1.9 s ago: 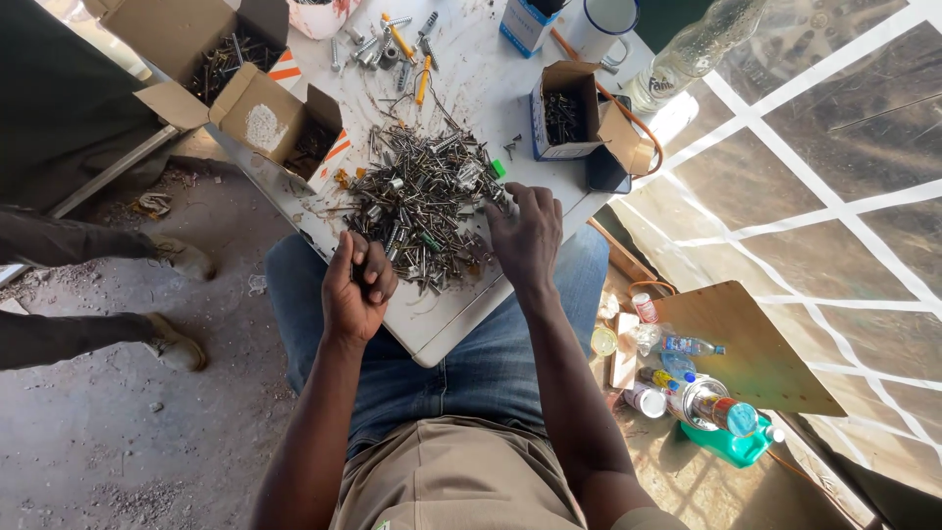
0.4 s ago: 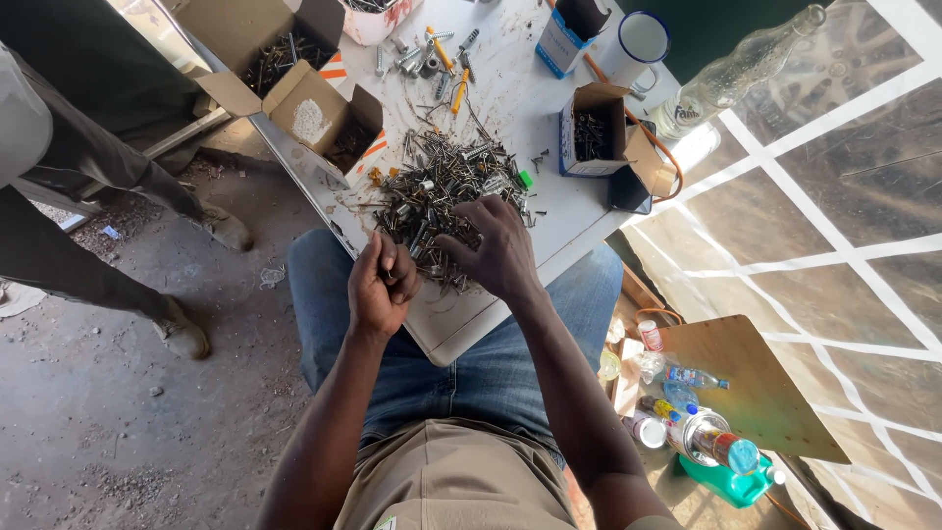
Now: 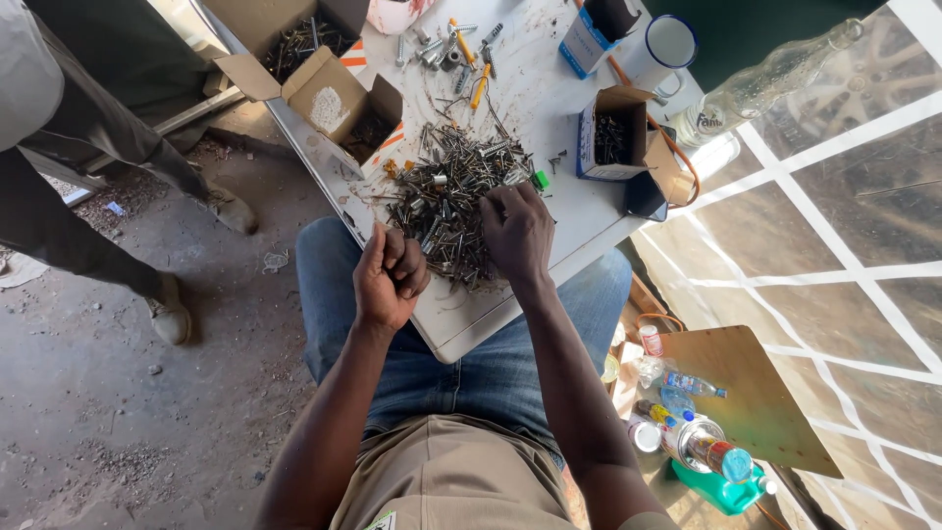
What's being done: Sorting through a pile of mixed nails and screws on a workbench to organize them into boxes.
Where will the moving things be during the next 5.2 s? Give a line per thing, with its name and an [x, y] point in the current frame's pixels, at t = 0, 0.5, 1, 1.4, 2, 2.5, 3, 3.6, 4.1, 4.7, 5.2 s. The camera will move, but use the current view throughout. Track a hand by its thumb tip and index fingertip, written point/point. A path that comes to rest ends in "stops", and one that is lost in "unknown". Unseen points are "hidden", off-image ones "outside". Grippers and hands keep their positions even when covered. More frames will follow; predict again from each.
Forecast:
left hand: [374, 228]/[389, 265] [371, 227]/[389, 266] [364, 226]/[389, 267] [362, 228]/[384, 269] [378, 230]/[383, 265] [383, 235]/[386, 261] [384, 238]/[386, 263] [389, 229]/[404, 245] [383, 225]/[405, 244] [363, 228]/[380, 264] [393, 229]/[396, 261]
right hand: [484, 201]/[488, 200] [456, 242]/[468, 228] [432, 240]/[437, 224] [475, 176]/[472, 175] [476, 192]/[477, 188] [457, 206]/[447, 192] [450, 194]/[451, 190] [409, 247]/[413, 253] [425, 237]/[428, 217] [442, 254]/[453, 227] [450, 252]/[455, 242]

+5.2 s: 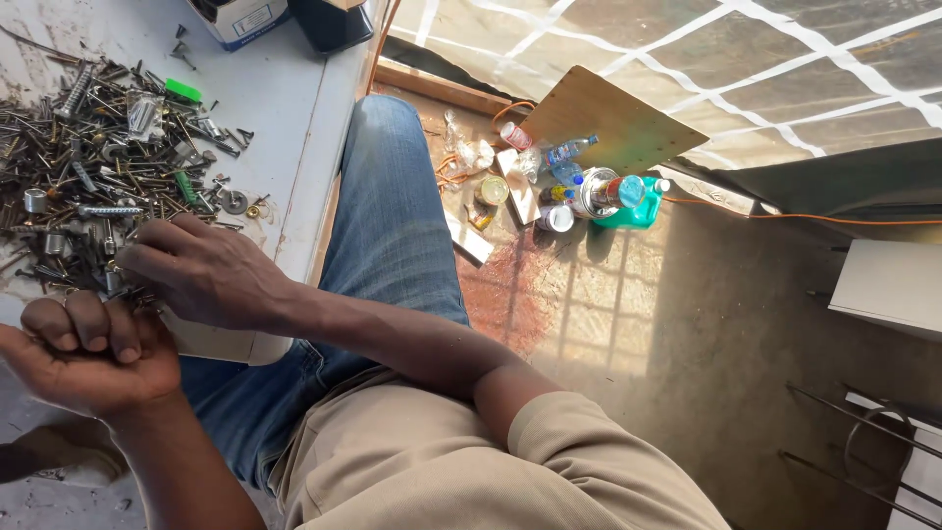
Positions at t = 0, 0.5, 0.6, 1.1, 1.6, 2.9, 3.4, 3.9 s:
left hand: [1, 329]/[71, 347] outside/[46, 338] outside/[52, 349] [0, 339]/[40, 340] [5, 336]/[35, 338] outside/[39, 341] outside/[35, 344] [4, 326]/[42, 302]
right hand: [143, 274]/[128, 264] [555, 140]/[545, 166] [550, 117]/[549, 119] [159, 219]/[152, 210] [145, 219]/[131, 216] [130, 230]/[106, 225] [128, 226]/[115, 224] [63, 274]/[62, 264]

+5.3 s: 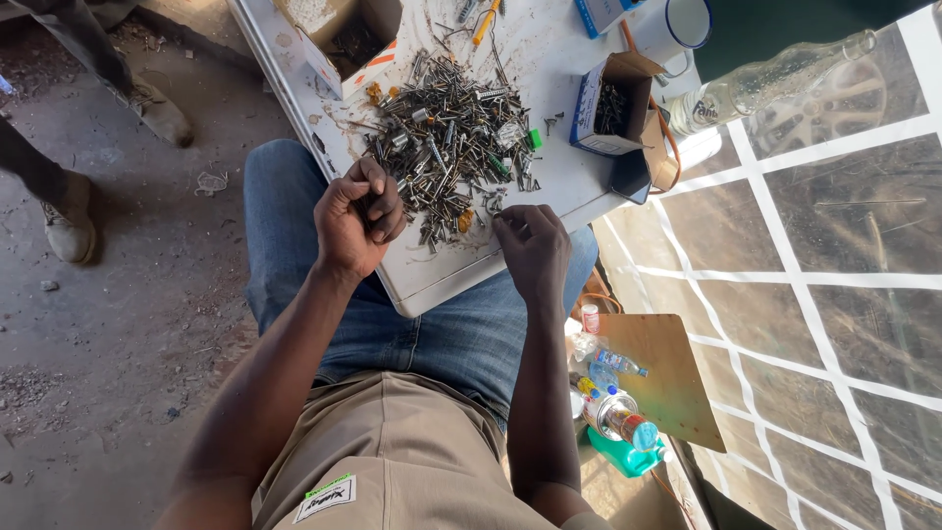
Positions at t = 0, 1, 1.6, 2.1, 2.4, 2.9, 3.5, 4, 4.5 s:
handful of sorted nails: [364, 212] [350, 214] [370, 222] [375, 222] [381, 219] [376, 223] stops
left hand: [368, 186]/[371, 187] [345, 181]/[360, 200] [375, 195]/[383, 217] [381, 195]/[387, 219] [384, 193]/[389, 217] [381, 194]/[383, 217] stops
right hand: [499, 221]/[505, 215] [402, 208]/[407, 195] [508, 144]/[512, 136] [501, 124]/[505, 122] [491, 137]/[505, 118] [519, 117]/[521, 116] [485, 132]/[485, 123] [509, 115]/[503, 112] [488, 100]/[490, 122]

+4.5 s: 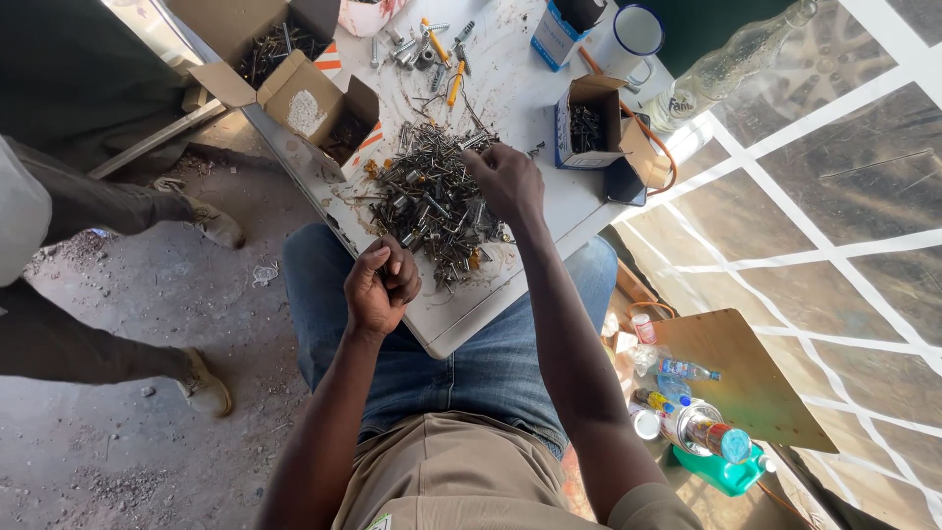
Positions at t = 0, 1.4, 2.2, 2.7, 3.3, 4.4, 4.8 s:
left hand: [388, 252]/[391, 271] [390, 252]/[394, 273] [394, 241]/[399, 253] [374, 254]/[380, 246] [384, 250]/[390, 244] [398, 227]/[410, 225] [401, 231]/[412, 227]
right hand: [467, 153]/[475, 170] [456, 172]/[453, 171] [636, 402]/[645, 392] [634, 377]/[662, 370] [640, 370]/[664, 356] [409, 135]/[396, 123] [417, 137]/[410, 150]

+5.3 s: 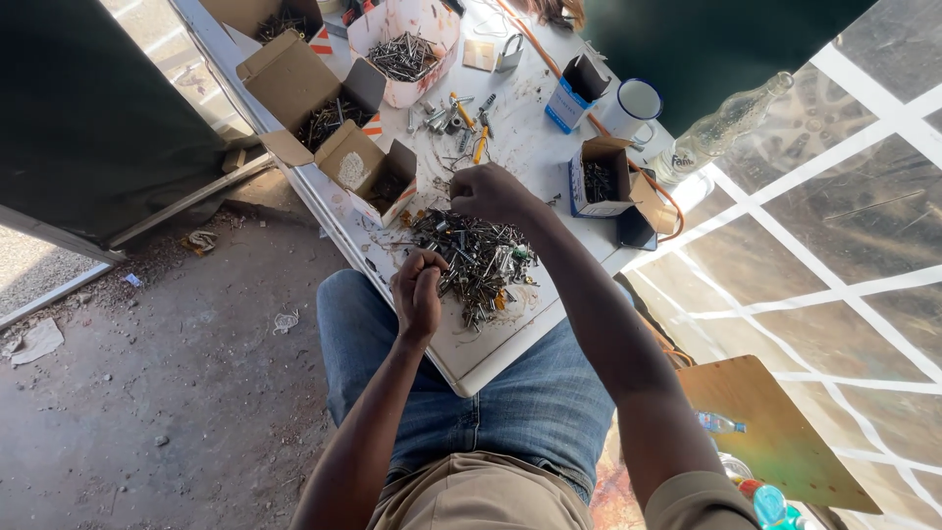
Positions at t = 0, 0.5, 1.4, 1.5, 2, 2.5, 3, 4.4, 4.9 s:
left hand: [436, 274]/[446, 273] [435, 275]/[446, 274] [434, 274]/[444, 274] [434, 273]/[445, 275] [435, 276]/[447, 275] [437, 276]/[446, 276] [436, 275]/[446, 273] [457, 288]/[473, 300] [471, 285]/[478, 305]
right hand: [453, 203]/[456, 204] [482, 191]/[474, 188] [447, 190]/[443, 195] [486, 173]/[481, 178] [455, 208]/[444, 198] [456, 220]/[462, 222] [466, 210]/[461, 208] [525, 284]/[475, 283] [534, 326]/[464, 283]

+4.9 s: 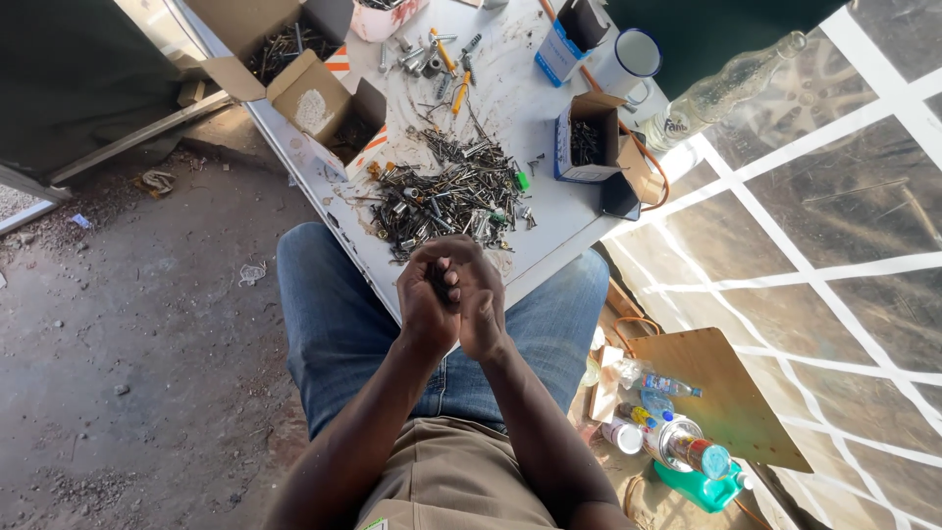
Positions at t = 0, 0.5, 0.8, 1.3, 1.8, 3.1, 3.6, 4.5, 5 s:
pile of mixed nails and screws: [449, 199] [449, 199] [449, 199] [449, 199] [462, 210] [448, 197] [462, 214] stops
handful of sorted nails: [440, 283] [436, 248] [400, 49] hidden hidden hidden hidden hidden hidden
left hand: [436, 244]/[443, 265] [430, 204]/[446, 217] [380, 2]/[405, 19] outside [463, 162]/[476, 142] [515, 231]/[509, 193] [416, 160]/[405, 161] [430, 168]/[430, 173] [432, 164]/[433, 182]
right hand: [494, 294]/[423, 242] [579, 197]/[542, 196] [580, 184]/[541, 191] [578, 186]/[539, 191] [572, 183]/[535, 193] [542, 182]/[508, 203] [540, 183]/[508, 204] [541, 184]/[515, 206] [525, 186]/[511, 207]

